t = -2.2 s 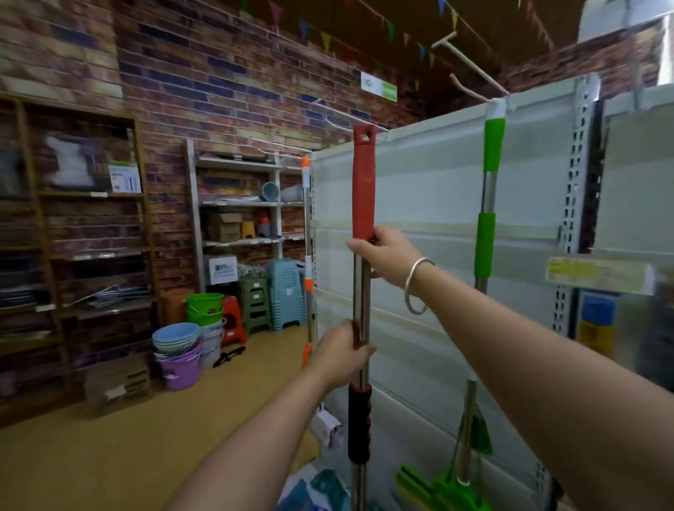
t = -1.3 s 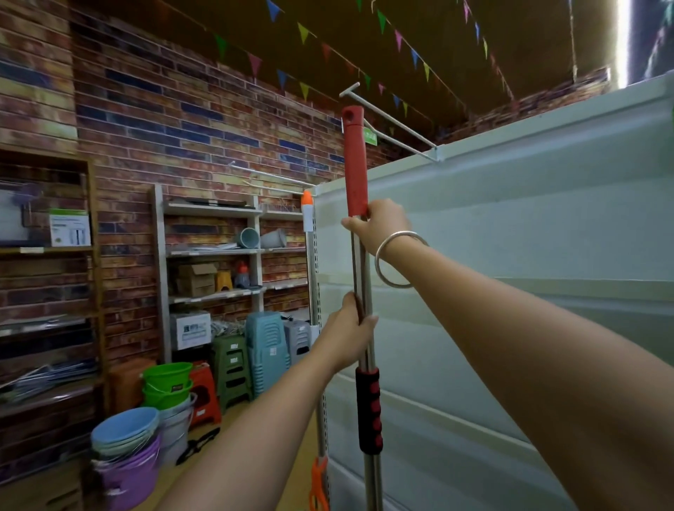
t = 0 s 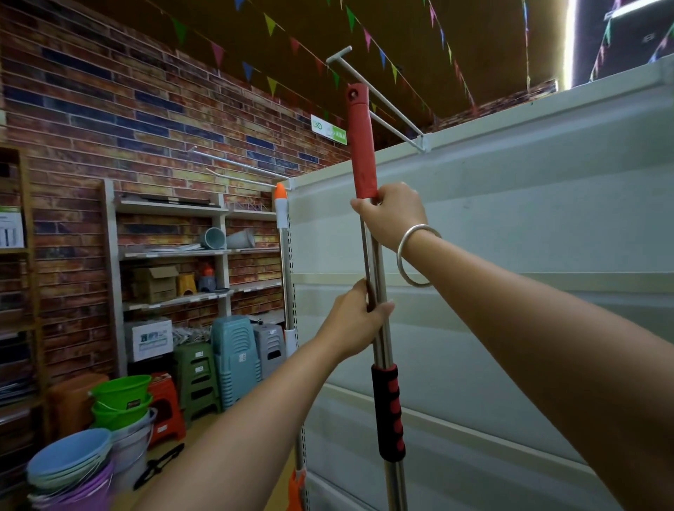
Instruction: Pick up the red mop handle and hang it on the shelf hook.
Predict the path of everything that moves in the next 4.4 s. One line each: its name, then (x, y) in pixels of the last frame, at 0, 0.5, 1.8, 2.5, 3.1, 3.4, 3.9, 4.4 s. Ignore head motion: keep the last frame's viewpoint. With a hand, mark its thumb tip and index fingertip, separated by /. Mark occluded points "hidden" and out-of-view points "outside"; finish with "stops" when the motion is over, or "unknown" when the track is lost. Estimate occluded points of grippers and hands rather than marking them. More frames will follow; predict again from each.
red mop with red-and-black ribbed grip: (388, 402) (381, 398) (373, 395) (370, 397) (398, 398) (418, 380) (429, 361) (430, 362)
left hand: (392, 296)/(383, 293) (386, 293)/(380, 290) (378, 285)/(373, 287) (377, 283)/(372, 287) (407, 293)/(401, 297) (424, 290)/(419, 295) (434, 288)/(429, 290) (439, 307)/(425, 326)
right hand: (353, 194)/(365, 210) (348, 189)/(355, 206) (342, 178)/(353, 200) (342, 181)/(354, 198) (376, 205)/(386, 218) (396, 214)/(405, 227) (410, 219)/(417, 229) (418, 246)/(425, 255)

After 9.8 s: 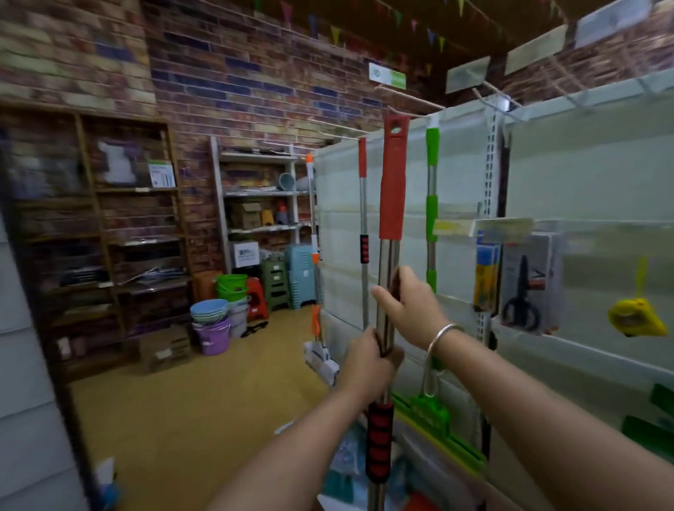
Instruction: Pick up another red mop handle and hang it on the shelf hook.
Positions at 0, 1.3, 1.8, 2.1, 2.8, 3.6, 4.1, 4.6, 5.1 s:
red mop with red-and-black ribbed grip: (379, 440) (311, 263) (315, 249) (318, 248) (315, 250) (323, 250) (341, 249) (350, 245) (347, 245)
left hand: (398, 347)/(393, 344) (319, 225)/(320, 227) (322, 214)/(322, 218) (326, 213)/(326, 218) (323, 215)/(323, 217) (333, 217)/(334, 219) (352, 217)/(353, 221) (360, 216)/(361, 221) (356, 217)/(349, 226)
right hand: (371, 284)/(391, 291) (302, 198)/(311, 199) (306, 188)/(313, 189) (309, 187)/(317, 188) (307, 188)/(315, 189) (320, 190)/(327, 192) (340, 192)/(346, 196) (348, 194)/(354, 198) (363, 209)/(366, 215)

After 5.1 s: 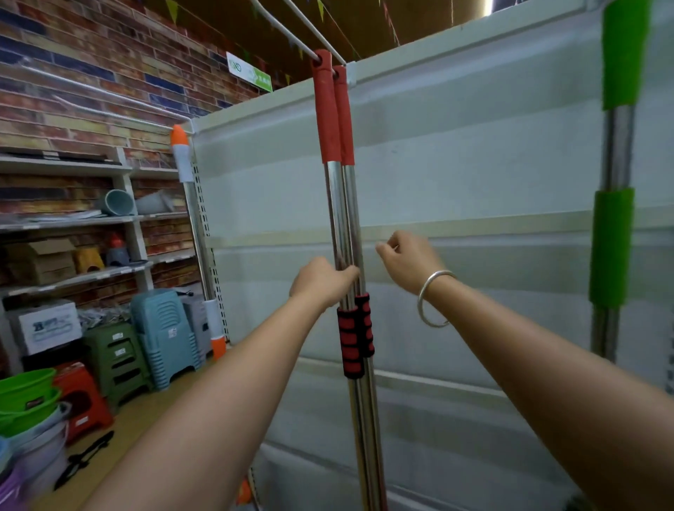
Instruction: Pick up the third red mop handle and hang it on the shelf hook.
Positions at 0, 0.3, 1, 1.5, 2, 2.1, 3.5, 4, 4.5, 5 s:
left hand: (357, 263)/(341, 287) (424, 334)/(409, 357) unknown
right hand: (379, 240)/(384, 254) (485, 332)/(484, 341) unknown

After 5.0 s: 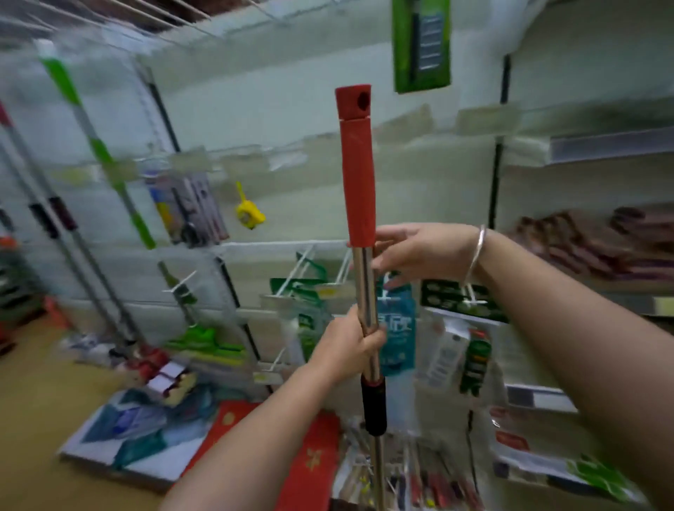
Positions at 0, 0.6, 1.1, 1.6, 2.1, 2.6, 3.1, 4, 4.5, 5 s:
red mop with plain black grip: (374, 406) (29, 426) outside outside outside outside outside (9, 221) (8, 220) (3, 217)
left hand: (386, 324)/(377, 329) (27, 294)/(3, 279) outside outside outside outside outside outside (2, 163)/outside (31, 215)/(21, 225)
right hand: (370, 271)/(347, 251) outside outside outside outside outside outside outside outside (22, 185)/(35, 198)

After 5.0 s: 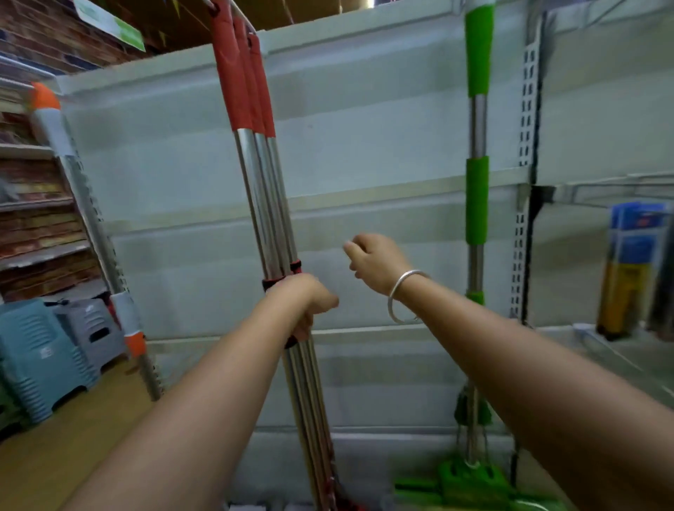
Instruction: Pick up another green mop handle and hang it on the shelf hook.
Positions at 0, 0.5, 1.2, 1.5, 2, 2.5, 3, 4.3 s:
left hand: (336, 299)/(315, 321) outside unknown
right hand: (344, 240)/(353, 264) outside unknown

